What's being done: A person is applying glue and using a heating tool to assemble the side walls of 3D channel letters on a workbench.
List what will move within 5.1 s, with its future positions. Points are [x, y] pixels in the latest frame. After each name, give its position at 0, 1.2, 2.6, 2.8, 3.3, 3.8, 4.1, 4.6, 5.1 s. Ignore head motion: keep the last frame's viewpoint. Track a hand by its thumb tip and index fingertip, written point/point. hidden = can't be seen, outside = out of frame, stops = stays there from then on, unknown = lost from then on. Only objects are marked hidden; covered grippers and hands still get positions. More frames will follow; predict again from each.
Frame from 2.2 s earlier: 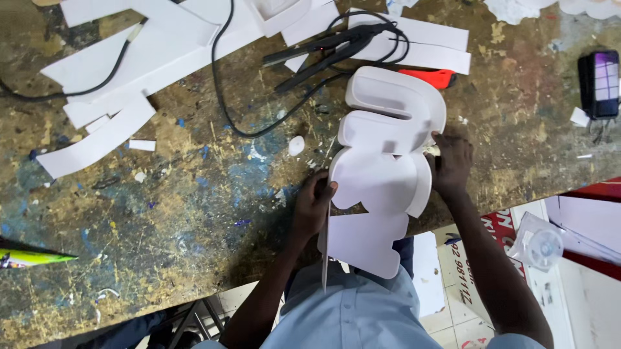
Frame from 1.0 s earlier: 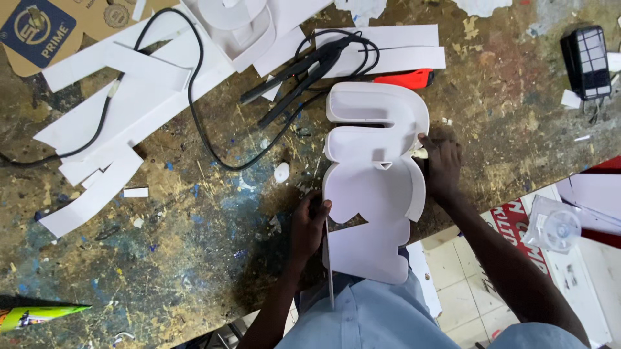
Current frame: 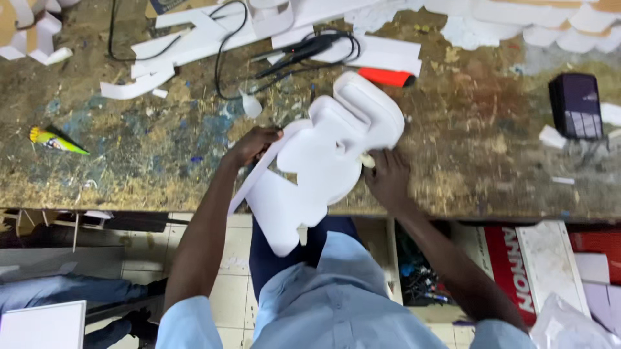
white 3D channel letter piece: [325, 163] [325, 157] [316, 134] [317, 131] [314, 120] [312, 119] [312, 119] [310, 119] [313, 126]
brown spray bottle with cream nozzle: [370, 161] [341, 93] [345, 88] stops
left hand: [282, 135]/[283, 138] [300, 121]/[304, 122] [303, 107]/[299, 104] [301, 119]/[306, 97] [288, 118]/[295, 108] [291, 120]/[293, 112] [289, 120]/[294, 112] [291, 123]/[296, 114] [290, 115]/[293, 108]
right hand: [367, 165]/[370, 155] [330, 99]/[331, 79] [323, 123]/[316, 111] [325, 116]/[320, 107] [322, 104]/[319, 105] [319, 104]/[318, 104] [321, 105]/[318, 106] [317, 102]/[316, 104] [316, 111]/[316, 104]

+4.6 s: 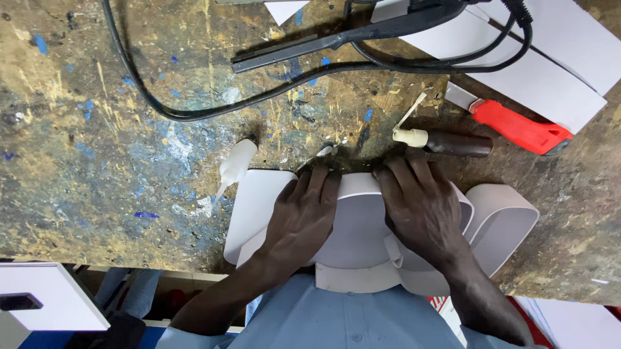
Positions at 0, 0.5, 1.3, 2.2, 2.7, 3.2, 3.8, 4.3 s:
white 3D channel letter piece: [369, 231] [369, 237] [361, 213] [366, 239] [364, 246] [362, 242] [364, 243] [373, 246]
small white glue squeeze bottle: [237, 162] [237, 162] [235, 165] [402, 218] [385, 227] [384, 223] [393, 234] [444, 228]
left hand: [325, 193]/[336, 177] [327, 192]/[336, 179] [332, 172]/[330, 173] [355, 198]/[332, 183] [359, 197]/[335, 193] [359, 202]/[344, 177] [357, 202]/[339, 183] [359, 207]/[339, 179]
right hand: [385, 174]/[381, 175] [377, 182]/[381, 174] [219, 201]/[211, 176] [380, 236]/[403, 221] [367, 238]/[388, 229] [371, 228]/[386, 227] [377, 237]/[396, 231] [432, 239]/[465, 226]

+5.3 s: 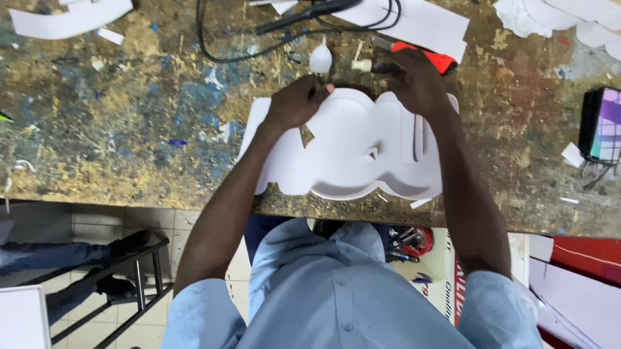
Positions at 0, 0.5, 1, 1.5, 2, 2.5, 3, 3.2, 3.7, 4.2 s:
white 3D channel letter piece: [351, 143] [353, 145] [350, 146] [354, 145] [356, 145] [345, 160] [341, 147] [337, 142] [333, 138] [330, 133]
brown spray bottle with cream nozzle: [382, 67] [411, 61] [368, 121] [382, 84] [367, 58] stops
left hand: [332, 87]/[314, 100] [332, 87]/[315, 100] [331, 89]/[315, 100] [333, 88]/[316, 99] [330, 87]/[319, 94] [337, 99]/[322, 97] [304, 104]/[301, 118] [304, 110]/[305, 113] [303, 104]/[307, 106] [310, 98]/[311, 96]
right hand: [385, 82]/[379, 61] [407, 62]/[411, 52] [364, 113]/[366, 134] [376, 76]/[396, 94] [367, 80]/[367, 76] [351, 103]/[360, 107] [344, 87]/[352, 109] [342, 89]/[338, 100] [334, 108]/[339, 98] [338, 97]/[339, 90]

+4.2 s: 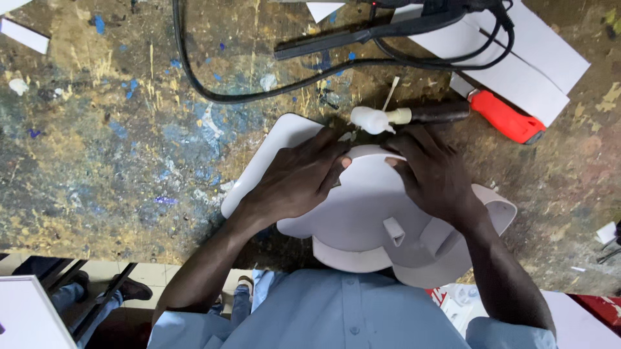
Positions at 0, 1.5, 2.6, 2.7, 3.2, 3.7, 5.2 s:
white 3D channel letter piece: [374, 207] [375, 224] [392, 256] [393, 257] [401, 271] [403, 265] [408, 266]
small white glue squeeze bottle: [371, 119] [371, 119] [371, 119] [371, 119] [369, 143] [443, 179] [426, 198]
left hand: [351, 157]/[350, 152] [338, 192]/[342, 194] [354, 191]/[355, 191] [356, 191]/[350, 193] [354, 191]/[354, 195] [356, 186]/[349, 195] [360, 184]/[353, 175]
right hand: [387, 157]/[389, 147] [391, 195]/[373, 182] [375, 191]/[372, 179] [376, 185]/[373, 170] [361, 153]/[387, 148] [432, 197]/[443, 171] [418, 202]/[419, 184]

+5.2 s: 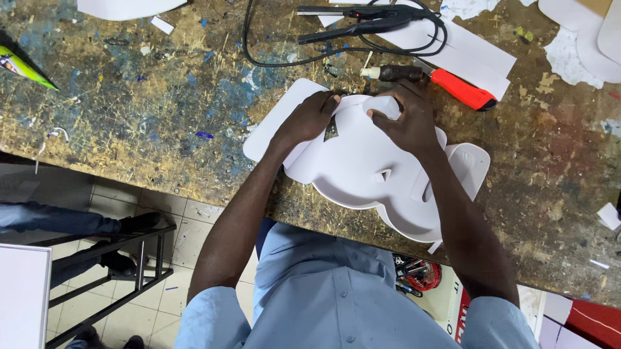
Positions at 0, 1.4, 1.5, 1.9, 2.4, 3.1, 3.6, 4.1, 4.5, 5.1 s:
white 3D channel letter piece: [369, 160] [368, 158] [366, 158] [365, 153] [359, 138] [344, 126] [344, 123] [344, 123] [345, 124] [349, 131]
small white glue squeeze bottle: [382, 107] [348, 68] [336, 69] stops
left hand: [339, 95]/[338, 95] [338, 97]/[338, 95] [336, 97]/[336, 94] [337, 95]/[339, 103] [328, 116]/[330, 115] [327, 109]/[329, 109] [331, 111]/[329, 110] [329, 108]/[327, 107] [333, 109]/[330, 106] [334, 118]/[333, 108]
right hand: [375, 106]/[377, 94] [339, 78]/[339, 57] [329, 71]/[340, 69] [345, 99]/[352, 88] [349, 89]/[360, 95] [364, 100]/[356, 101] [363, 101]/[359, 102] [363, 109]/[350, 97] [364, 105]/[351, 98] [362, 103]/[353, 100]

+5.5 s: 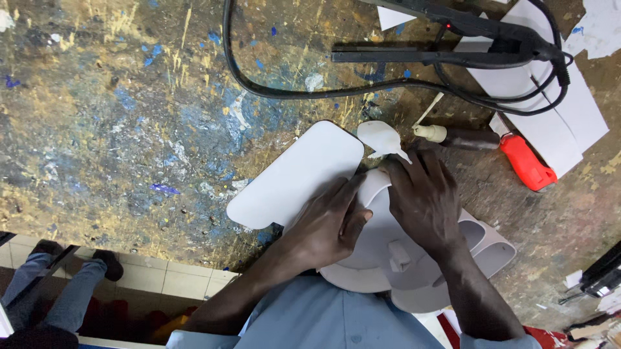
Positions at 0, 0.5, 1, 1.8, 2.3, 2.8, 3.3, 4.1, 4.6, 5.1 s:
white 3D channel letter piece: [380, 235] [385, 245] [392, 256] [388, 218] [387, 222] [392, 236] [400, 227] [409, 235] [410, 244] [408, 243]
brown spray bottle with cream nozzle: [462, 137] [462, 137] [448, 131] [429, 202] [433, 223] [459, 187] [479, 209] stops
left hand: [366, 207]/[367, 172] [368, 214]/[371, 173] [373, 214]/[364, 214] [362, 187]/[365, 161] [364, 192]/[367, 165] [368, 200]/[372, 176] [383, 189]/[390, 165] [387, 187]/[395, 163] [384, 187]/[395, 163] [381, 187]/[392, 161]
right hand: [399, 171]/[386, 165] [404, 187]/[395, 171] [444, 166]/[457, 144] [419, 227]/[431, 221] [436, 235]/[431, 234] [469, 187]/[490, 172] [446, 226]/[466, 203] [326, 244]/[346, 239] [331, 253]/[346, 261] [319, 253]/[342, 250]

